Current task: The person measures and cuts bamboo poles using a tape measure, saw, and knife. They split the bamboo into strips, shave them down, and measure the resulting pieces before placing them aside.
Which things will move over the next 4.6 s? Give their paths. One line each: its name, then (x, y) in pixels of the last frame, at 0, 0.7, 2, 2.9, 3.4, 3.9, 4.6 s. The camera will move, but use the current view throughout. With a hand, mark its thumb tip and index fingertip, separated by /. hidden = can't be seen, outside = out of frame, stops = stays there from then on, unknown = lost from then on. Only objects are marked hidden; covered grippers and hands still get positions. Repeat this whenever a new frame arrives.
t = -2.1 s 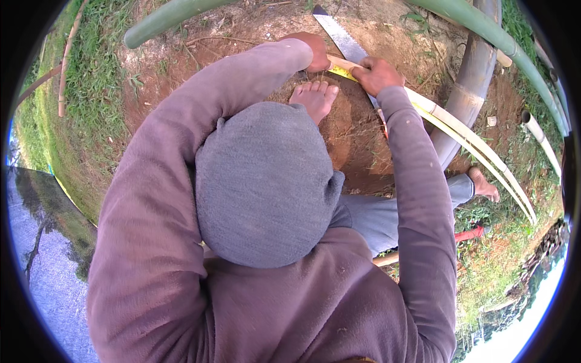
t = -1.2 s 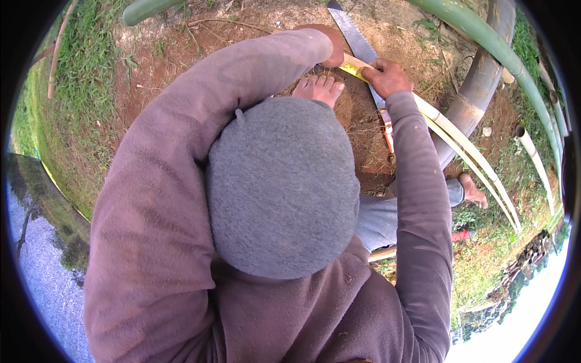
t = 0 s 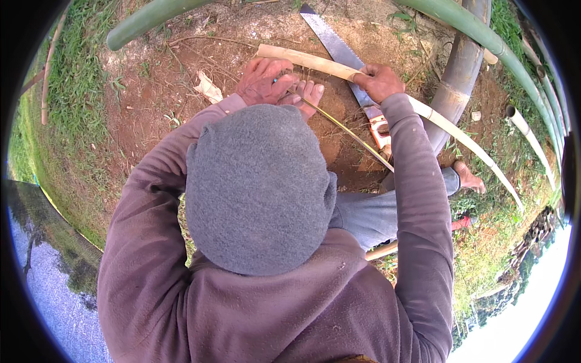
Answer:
long pale bamboo strip: (416, 105) (422, 108) (504, 133) (506, 177) (505, 173) stops
hand saw with orange handle: (352, 65) (352, 65) (451, 258) (444, 283) (454, 272) (450, 269) (440, 284)
left hand: (291, 95)/(295, 77) (347, 78)/(336, 67) (457, 73)/(428, 55) (474, 125)/(443, 104) (462, 124)/(448, 98) (468, 133)/(450, 100) (473, 129)/(450, 90)
right hand: (352, 79)/(358, 77) (352, 78)/(359, 76) (412, 314)/(412, 296) (396, 271)/(405, 264) (407, 259)/(415, 252) (402, 262)/(413, 253) (393, 273)/(413, 266)

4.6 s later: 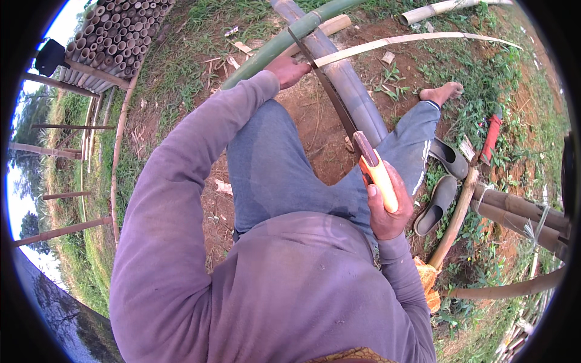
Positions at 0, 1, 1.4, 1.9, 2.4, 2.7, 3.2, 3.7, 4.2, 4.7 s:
long pale bamboo strip: (378, 44) (373, 49) (372, 46) (372, 44) (372, 46) (368, 43) (366, 40) (368, 39) (366, 46) (364, 43)
hand saw with orange handle: (347, 123) (329, 85) (329, 80) (333, 91) (345, 115) (334, 96) (333, 99) (327, 83) (336, 100) (330, 95)
left hand: (312, 67)/(296, 73) (314, 79)/(294, 80) (308, 74)/(294, 74) (307, 77)/(295, 77) (307, 74)/(295, 74) (304, 80)/(293, 81) (303, 77)/(290, 78) (302, 72)/(291, 71) (303, 78)/(293, 78) (302, 79)/(292, 80)
right hand: (369, 185)/(383, 163) (350, 136)/(363, 113) (350, 126)/(361, 105) (356, 140)/(368, 117) (366, 160)/(379, 138) (360, 145)/(371, 121) (357, 163)/(371, 134) (353, 130)/(366, 106) (362, 151)/(375, 130) (356, 145)/(367, 122)

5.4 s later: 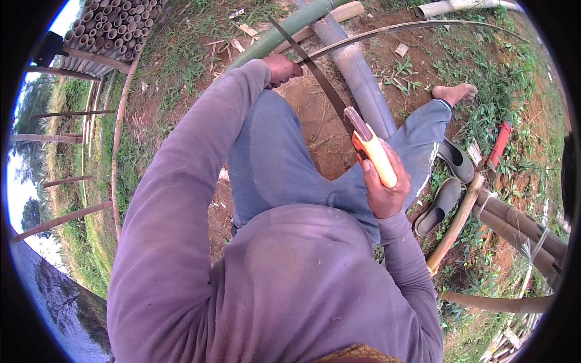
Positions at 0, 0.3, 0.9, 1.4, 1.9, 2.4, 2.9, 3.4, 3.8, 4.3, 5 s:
long pale bamboo strip: (368, 34) (371, 40) (361, 30) (405, 16) (396, 8) (374, 22) outside outside (280, 28) (269, 36) (259, 28)
hand saw with orange handle: (339, 105) (332, 99) (346, 85) (467, 223) (428, 192) stops
machete with long dark blade: hidden hidden (439, 259) (409, 256) (395, 254) (385, 262) (416, 253) (473, 153) (445, 80) (416, 49) (356, 40)
left hand: (303, 72)/(294, 78) (303, 70)/(290, 76) (287, 62)/(278, 66) (291, 39)/(277, 47) (283, 36)/(279, 40) (309, 55)/(308, 47) (251, 37)/(253, 25) (281, 12)/(279, 4) (320, 44)/(319, 38) (315, 58)/(328, 56) (312, 48)/(317, 51)
right hand: (361, 155)/(374, 135) (355, 146)/(368, 125) (349, 140)/(374, 112) (414, 225)/(432, 219) (378, 250)/(388, 252) (360, 281)/(364, 286) (382, 281)/(382, 278) (427, 193)/(418, 180) (374, 118)/(370, 117) (351, 106)/(354, 99) (366, 134)/(364, 117)

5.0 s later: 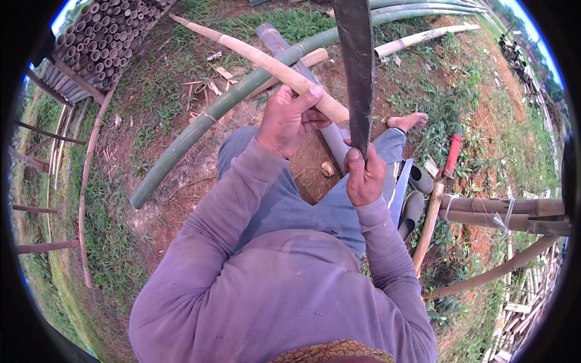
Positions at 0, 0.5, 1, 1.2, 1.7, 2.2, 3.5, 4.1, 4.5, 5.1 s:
long pale bamboo strip: (275, 67) (265, 67) (263, 63) (246, 56) (256, 49) (264, 49) (270, 48) (281, 34) (270, 46) (260, 50)
machete with long dark blade: (360, 82) (338, 72) (359, 69) (345, 61) (359, 52) (367, 49) (346, 33) (368, 28) (362, 38) (350, 44)
left hand: (316, 87)/(316, 90) (302, 86)/(308, 87) (279, 98)/(271, 87) (319, 119)/(311, 77) (327, 126)/(320, 83) (334, 125)/(324, 85) (350, 113)/(335, 79) (286, 59)/(271, 35) (247, 32)/(272, 29) (237, 32)/(246, 28)
right hand: (354, 151)/(349, 141) (335, 148)/(337, 143) (338, 142)/(331, 140) (333, 142)/(325, 140) (342, 132)/(335, 124) (348, 128)/(338, 126) (356, 122)/(355, 122) (355, 107)/(354, 111) (352, 117)/(351, 119) (347, 124)/(345, 125)

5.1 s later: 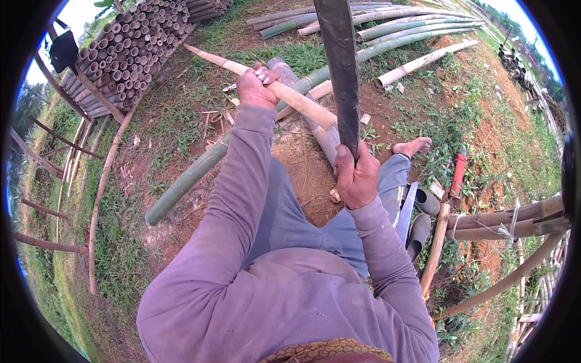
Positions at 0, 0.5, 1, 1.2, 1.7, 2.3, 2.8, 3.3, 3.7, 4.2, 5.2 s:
long pale bamboo strip: (271, 84) (282, 88) (273, 87) (255, 91) (250, 94) (242, 92) (218, 118) (218, 122) (212, 117) (214, 126) (200, 148)
machete with long dark blade: (343, 77) (352, 71) (341, 80) (299, 77) (300, 81) (248, 105) (222, 208) (206, 188) (208, 129) (213, 210) (220, 243)
left hand: (249, 67)/(257, 64) (264, 69)/(269, 67) (259, 67)/(263, 67) (250, 70)/(250, 71) (248, 76)/(250, 77) (244, 123)/(265, 126) (251, 172)/(271, 168) (247, 171)/(268, 169) (246, 168)/(264, 173) (242, 176)/(263, 183) (223, 200)/(239, 213)
right hand: (343, 148)/(343, 149) (346, 144)/(349, 144) (340, 147)/(345, 149) (328, 152)/(333, 149) (316, 153)/(320, 149) (310, 157)/(314, 149) (290, 173)/(286, 158) (284, 167)/(282, 155) (268, 142)/(273, 137) (285, 181)/(283, 171) (269, 195)/(262, 182)

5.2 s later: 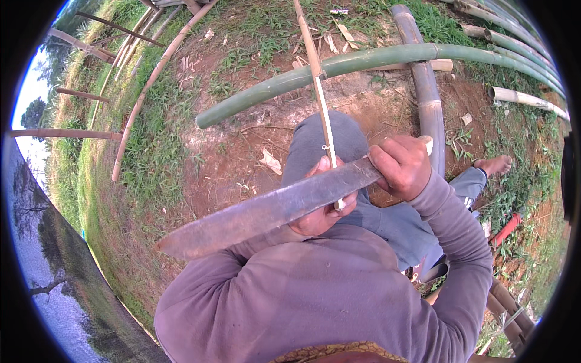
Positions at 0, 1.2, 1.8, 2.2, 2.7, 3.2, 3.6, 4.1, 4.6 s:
long pale bamboo strip: (316, 74) (290, 86) (287, 76) (299, 76) (293, 74) (284, 81) (278, 81) (289, 80) (291, 79)
machete with long dark blade: (290, 201) (274, 105) (275, 92) (282, 148) (280, 112) (267, 191) (252, 161) (262, 130) (260, 173)
left hand: (322, 158)/(337, 183) (292, 164)/(308, 191) (286, 159)/(304, 185) (307, 160)/(326, 182) (310, 158)/(330, 182) (295, 164)/(306, 184) (279, 168)/(289, 186) (279, 167)/(294, 190) (286, 167)/(300, 189)
right hand: (372, 169)/(377, 155) (342, 110)/(343, 100) (345, 97)/(350, 90) (356, 132)/(359, 120) (358, 102)/(362, 96) (347, 157)/(346, 146) (334, 137)/(337, 130) (342, 122)/(345, 114) (342, 130)/(347, 123)

